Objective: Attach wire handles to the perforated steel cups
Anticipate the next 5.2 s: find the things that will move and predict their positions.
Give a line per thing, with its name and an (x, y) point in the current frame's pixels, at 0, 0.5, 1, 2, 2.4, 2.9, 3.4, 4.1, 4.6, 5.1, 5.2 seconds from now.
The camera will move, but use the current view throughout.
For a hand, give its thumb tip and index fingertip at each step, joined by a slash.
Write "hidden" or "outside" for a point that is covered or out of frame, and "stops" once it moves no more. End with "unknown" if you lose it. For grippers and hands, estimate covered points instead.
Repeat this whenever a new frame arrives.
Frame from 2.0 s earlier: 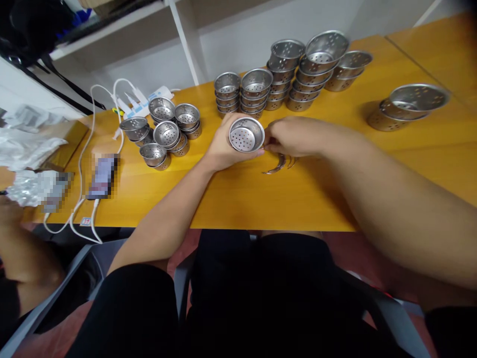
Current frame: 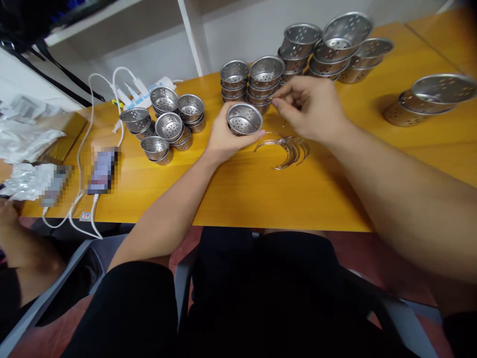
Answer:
perforated steel cup: (244, 119) (247, 121) (251, 121) (252, 125) (251, 118) (252, 124) stops
curved wire handle: (270, 101) (270, 101) (269, 101) (268, 101) (268, 101) (263, 105) (260, 108) (260, 111) (260, 110) (261, 120) (260, 121)
left hand: (260, 136)/(244, 105) (261, 134)/(247, 106) (256, 132)/(249, 106) (264, 142)/(254, 109) (261, 136)/(251, 101) (266, 142)/(252, 109) (271, 139)/(253, 103) (272, 144)/(254, 107) (272, 140)/(256, 109) (267, 139)/(257, 111) (267, 139)/(256, 111)
right hand: (270, 103)/(269, 107) (265, 103)/(268, 107) (266, 102)/(267, 107) (260, 107)/(266, 108) (260, 107)/(267, 108) (258, 110)/(260, 112) (254, 115)/(257, 114) (253, 117)/(259, 118) (251, 115)/(257, 115) (268, 129)/(269, 122) (266, 130)/(269, 122)

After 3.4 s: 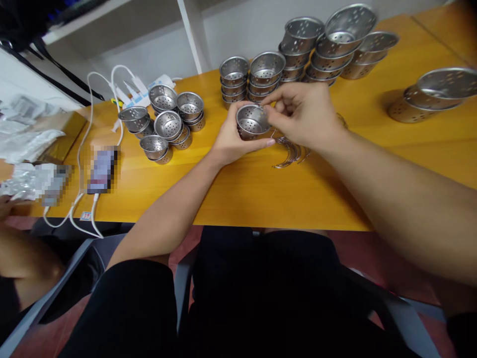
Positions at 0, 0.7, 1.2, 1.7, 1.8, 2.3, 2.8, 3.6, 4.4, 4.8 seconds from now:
perforated steel cup: (254, 121) (255, 122) (256, 123) (254, 122) (254, 122) (250, 120) (247, 119) (231, 107) (155, 87) (161, 93)
curved wire handle: (260, 105) (260, 108) (260, 108) (261, 118) (260, 119) (257, 116) hidden hidden hidden hidden
left hand: (271, 138)/(253, 100) (272, 142)/(254, 105) (272, 139)/(256, 106) (267, 137)/(257, 108) (267, 137)/(256, 108) (264, 133)/(253, 106) (259, 134)/(248, 103) (241, 122)/(228, 87) (168, 104)/(141, 71) (179, 107)/(156, 84)
right hand: (254, 113)/(257, 112) (253, 115)/(259, 116) (250, 113)/(257, 113) (268, 127)/(270, 120) (266, 128)/(269, 120) (256, 129)/(259, 114) (258, 129)/(246, 126) (254, 122)/(250, 115) (253, 123)/(249, 109) (253, 123)/(250, 113)

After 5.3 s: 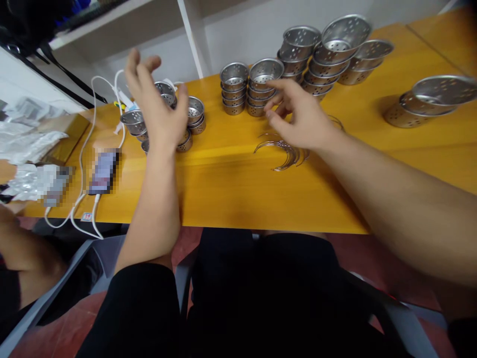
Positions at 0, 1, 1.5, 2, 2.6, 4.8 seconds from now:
stack of perforated steel cups: (265, 77) (261, 101) (259, 109) (259, 108) (266, 95) (272, 105)
perforated steel cup: hidden hidden hidden hidden (253, 124) (234, 111)
left hand: (185, 94)/(164, 65) (257, 133)/(244, 95) (258, 138)/(250, 102) (257, 140)/(248, 103) (257, 141)/(250, 109) (247, 125)/(229, 93)
right hand: (257, 119)/(258, 88) (257, 121)/(265, 113) (254, 127)/(250, 117) (254, 125)/(250, 112) (257, 115)/(270, 105) (276, 117)/(274, 119)

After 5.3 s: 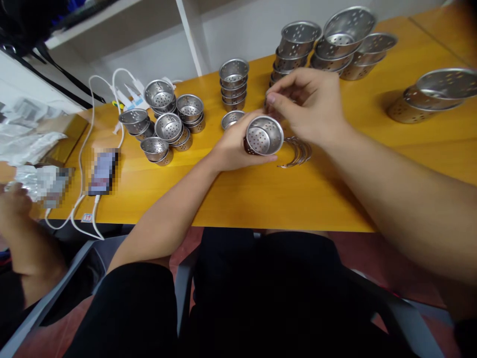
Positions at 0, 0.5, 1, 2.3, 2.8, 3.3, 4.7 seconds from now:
perforated steel cup: (264, 136) (260, 131) (254, 114) (256, 121) (249, 118) (250, 116) hidden
curved wire handle: (267, 101) (267, 91) (284, 78) (261, 112) (257, 121) (253, 122) hidden
left hand: (267, 158)/(267, 114) (269, 150)/(263, 111) (260, 127)/(246, 87) (269, 141)/(256, 101) (259, 138)/(249, 96) (261, 131)/(251, 99) unknown
right hand: (256, 98)/(269, 100) (264, 94)/(264, 96) (270, 81)/(281, 81) (251, 112)/(257, 115) (247, 131)/(263, 122) (245, 131)/(264, 121) (253, 127)/(244, 104)

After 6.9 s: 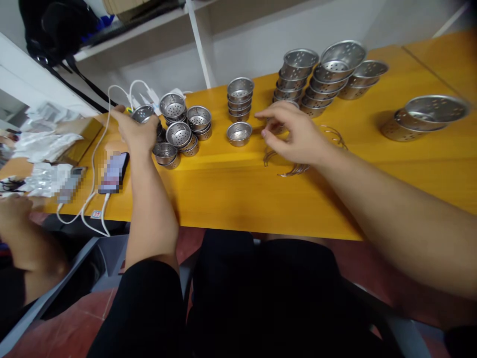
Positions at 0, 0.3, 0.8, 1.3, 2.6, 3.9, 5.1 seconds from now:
curved wire handle: hidden hidden hidden hidden (272, 147) (276, 123) (275, 120)
right hand: (261, 135)/(250, 121) (258, 139)/(250, 123) (260, 135)/(249, 124) (262, 134)/(250, 125) (278, 143)/(276, 146) (279, 118)/(274, 119) (272, 114)/(273, 117)

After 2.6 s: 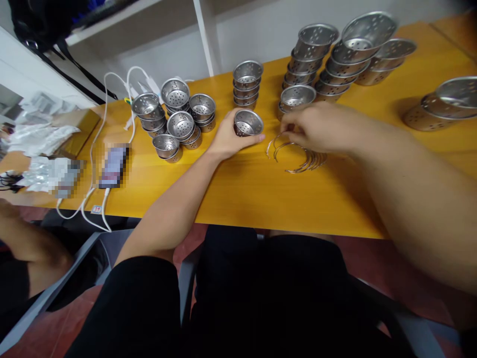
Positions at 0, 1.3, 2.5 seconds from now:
curved wire handle: (279, 139) (285, 112) (284, 109)
left hand: (266, 138)/(251, 114) (270, 132)/(254, 98) (258, 135)/(250, 99)
right hand: (286, 135)/(284, 137) (288, 106)/(282, 108) (281, 102)/(282, 105)

